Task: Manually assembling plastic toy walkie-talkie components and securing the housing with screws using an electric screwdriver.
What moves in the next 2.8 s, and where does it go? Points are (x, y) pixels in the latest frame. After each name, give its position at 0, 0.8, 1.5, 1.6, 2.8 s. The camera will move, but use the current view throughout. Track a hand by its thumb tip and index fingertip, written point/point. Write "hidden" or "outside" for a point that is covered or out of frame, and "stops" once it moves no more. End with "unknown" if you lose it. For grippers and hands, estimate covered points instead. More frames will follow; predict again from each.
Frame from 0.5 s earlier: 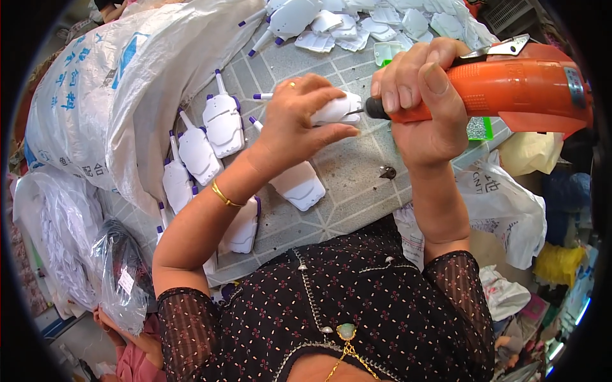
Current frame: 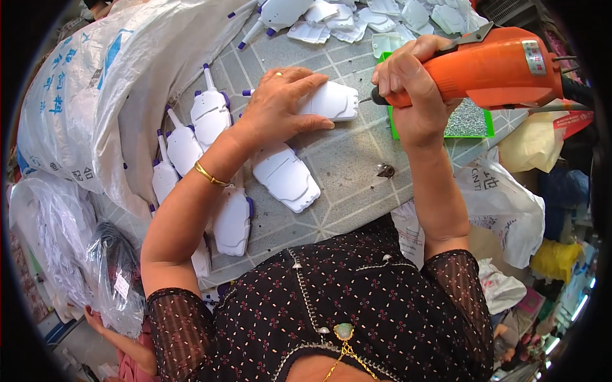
orange electric screwdriver: (478, 73) (455, 63) (491, 61) (488, 59) (486, 42)
white toy walkie-talkie with purple knobs: (321, 101) (322, 102) (282, 13) (273, 15) (295, 12)
white toy walkie-talkie with purple knobs: (211, 117) (211, 117) (211, 117) (211, 117) (301, 74)
left hand: (327, 125)/(324, 79) (329, 124)/(325, 80) (291, 63)/(278, 26) (285, 57)/(269, 23) (288, 99)/(293, 58)
right hand: (398, 59)/(407, 66) (383, 58)/(397, 69) (440, 40)/(437, 36) (434, 42)/(433, 40) (436, 31)/(451, 30)

